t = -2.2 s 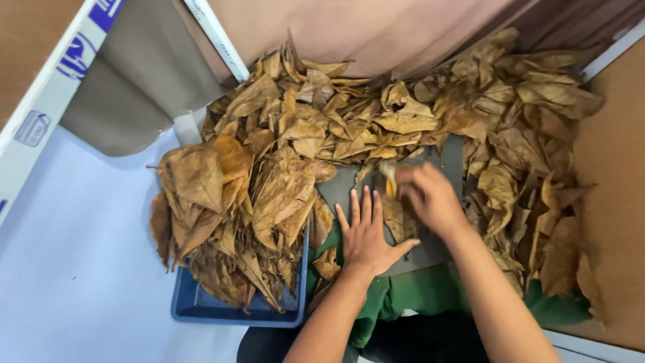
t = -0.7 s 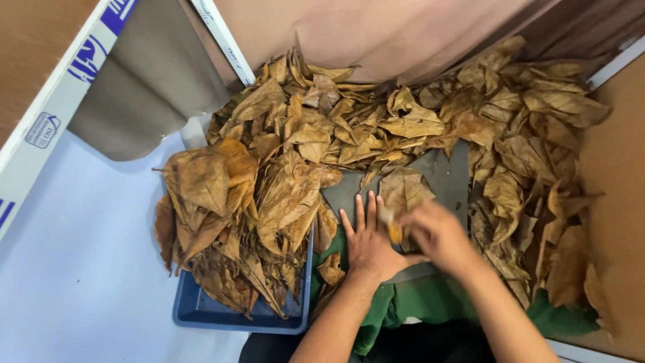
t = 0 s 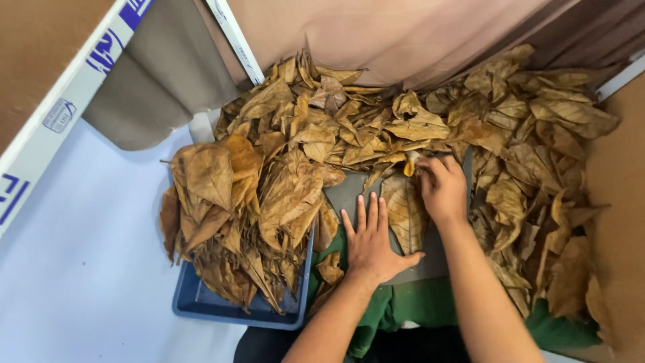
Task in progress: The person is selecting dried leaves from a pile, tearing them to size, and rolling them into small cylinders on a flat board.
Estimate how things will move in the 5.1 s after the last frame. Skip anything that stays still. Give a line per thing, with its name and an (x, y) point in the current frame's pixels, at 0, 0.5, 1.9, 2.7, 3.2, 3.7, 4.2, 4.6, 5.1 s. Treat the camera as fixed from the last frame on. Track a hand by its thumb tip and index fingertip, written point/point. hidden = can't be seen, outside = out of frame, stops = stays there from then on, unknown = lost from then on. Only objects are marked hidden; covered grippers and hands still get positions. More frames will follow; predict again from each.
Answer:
crumpled brown and orange rag: (418, 169) (453, 224) (462, 228) (448, 202) (448, 196) (447, 198) (445, 201) stops
broad veined tan leaf: (404, 210) (404, 210) (190, 183) (193, 191) stops
curled tan leaf: hidden hidden hidden hidden hidden (389, 79) (386, 65) (377, 71) (364, 75)
left hand: (421, 257)/(384, 199) (407, 247)/(386, 200) (202, 207)/(189, 204) (353, 104)/(352, 100) (359, 117)/(357, 122) (373, 84)/(370, 84) (372, 79)/(364, 69) (365, 80)/(358, 68) (344, 83)/(332, 58)
right hand: (425, 172)/(418, 164) (455, 214)/(451, 202) (454, 212)/(452, 202) (440, 206)/(438, 194) stops

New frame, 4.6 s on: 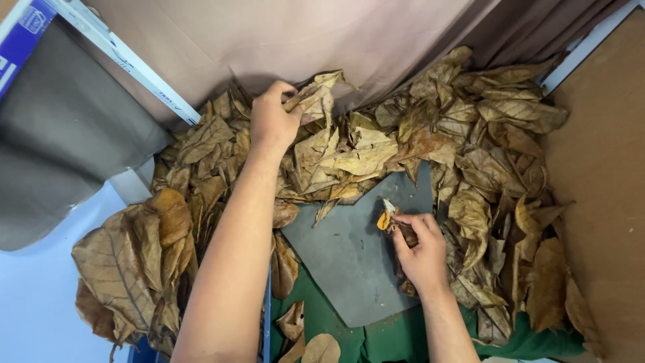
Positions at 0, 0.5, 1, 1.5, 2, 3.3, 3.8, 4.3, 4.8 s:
crumpled brown and orange rag: (398, 235) (401, 237) (406, 230) (404, 232) (387, 238) (382, 266) stops
small torn brown leaf: hidden hidden hidden hidden hidden (319, 144) (278, 139) (382, 161) (365, 251)
bunch of pale yellow leaves: (365, 152) (365, 152) (365, 152) (371, 148) (370, 148) (355, 183) (353, 183) (356, 154) (372, 164)
left hand: (304, 107)/(294, 95) (282, 113)/(265, 88) (359, 130)/(350, 135) (341, 131)/(339, 127) (350, 162)/(345, 155) (351, 174)/(349, 171) (348, 172)/(349, 171) (349, 183)/(341, 160) (355, 256)/(342, 229)
right hand: (398, 227)/(395, 218) (400, 228)/(395, 216) (397, 228)/(396, 216) (397, 223)/(402, 213) (383, 225)/(390, 210) (332, 141)/(342, 128) (299, 130)/(297, 124) (392, 165)/(397, 160) (384, 252)/(388, 243)

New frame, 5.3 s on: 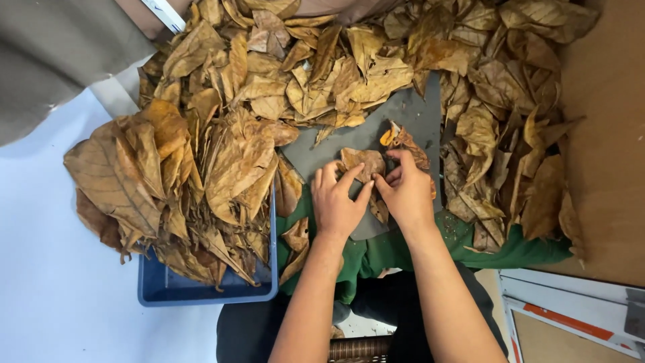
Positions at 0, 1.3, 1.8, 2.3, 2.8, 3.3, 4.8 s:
crumpled brown and orange rag: (408, 148) (363, 190) (361, 154) (355, 143) (363, 150) (362, 159) (366, 144)
left hand: (371, 183)/(362, 169) (386, 206)/(344, 144) (383, 206)/(343, 146) (382, 205)/(346, 147) (382, 205)/(351, 149) (381, 206)/(352, 158) (388, 209)/(351, 148)
right hand: (378, 180)/(389, 158) (372, 187)/(369, 172) (370, 148)/(368, 136) (365, 141)/(360, 131) (372, 149)/(368, 137) (376, 163)/(373, 152) (374, 143)/(372, 137)

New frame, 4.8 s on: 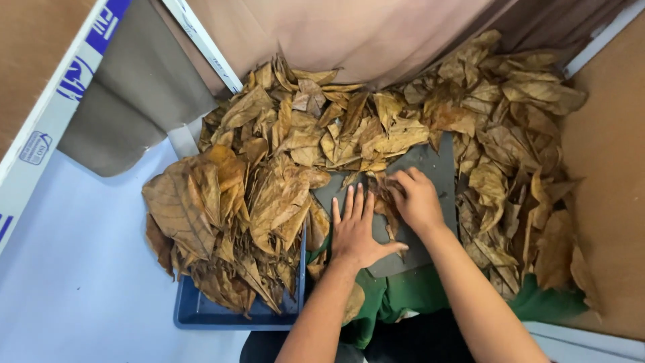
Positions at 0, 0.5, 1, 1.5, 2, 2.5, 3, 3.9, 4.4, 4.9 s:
crumpled brown and orange rag: (389, 189) (384, 182) (437, 207) (448, 205) (405, 203) (404, 208) (413, 212) (386, 192) (385, 199) (387, 214)
small torn brown leaf: (384, 205) (384, 205) (384, 205) (391, 201) (401, 197) (375, 185) stops
left hand: (407, 247)/(374, 191) (404, 244)/(372, 189) (405, 249)/(380, 189) (398, 200)/(396, 188) (390, 219)/(384, 209) (400, 236)/(377, 191) (397, 227)/(371, 189) (395, 231)/(370, 188) stops
right hand: (393, 188)/(391, 183) (391, 183)/(389, 178) (444, 196)/(454, 189) (462, 192)/(459, 188) (407, 213)/(403, 200) (400, 207)/(401, 201) (405, 214)/(410, 195) (389, 186)/(384, 183) (387, 197)/(382, 194) (389, 210)/(384, 207)

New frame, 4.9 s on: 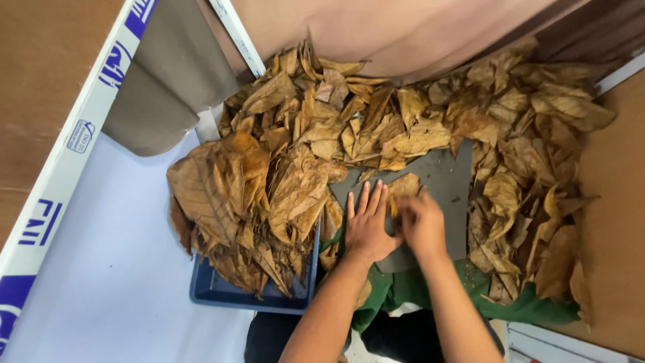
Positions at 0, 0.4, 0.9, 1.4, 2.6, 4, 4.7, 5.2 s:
crumpled brown and orange rag: (400, 212) (400, 217) (411, 175) (433, 208) (442, 200) (443, 202) (446, 202) (460, 200)
small torn brown leaf: (403, 190) (403, 190) (403, 190) (403, 190) (418, 187) hidden hidden hidden
small oval brown leaf: (332, 219) (332, 219) (332, 219) (332, 219) (332, 219) (332, 219) (337, 210) (439, 222)
pointed orange-tan leaf: hidden hidden hidden hidden hidden hidden (340, 213) (357, 212)
left hand: (405, 235)/(386, 187) (410, 234)/(387, 186) (411, 231)/(388, 185) (412, 228)/(397, 188) (400, 199)/(403, 195) (339, 236)/(341, 238) (337, 236)/(333, 229) (417, 211)/(426, 209)
right hand: (402, 209)/(398, 205) (403, 217)/(401, 216) (409, 172)/(408, 166) (429, 201)/(431, 192) (446, 194)/(449, 187) (444, 194)/(450, 187) (447, 193)/(453, 187) (462, 191)/(467, 189)

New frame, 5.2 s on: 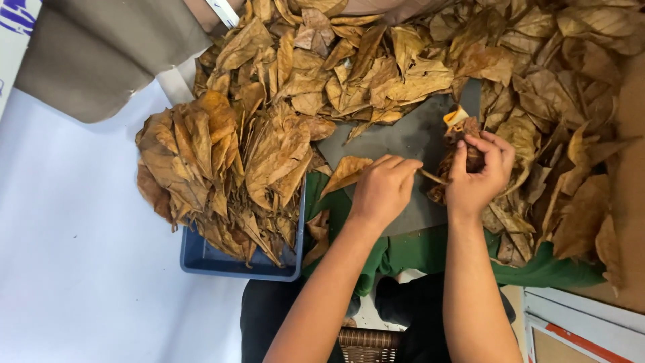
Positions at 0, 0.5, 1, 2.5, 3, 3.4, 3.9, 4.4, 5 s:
crumpled brown and orange rag: (462, 151) (451, 155) (440, 153) (409, 166) (409, 175) (411, 154) (408, 140) (407, 133) (408, 131)
small oval brown leaf: (431, 176) (394, 154) stops
left hand: (410, 167)/(420, 164) (398, 172)/(392, 159) (408, 183)/(399, 148) (406, 182)/(393, 140) stops
right hand: (465, 141)/(469, 138) (454, 142)/(461, 135) (434, 148)/(438, 141) (411, 169)/(407, 162) (407, 176)/(405, 167) (410, 147)/(410, 135) (406, 137)/(407, 128) (409, 129)/(406, 124) (409, 129)/(407, 124)

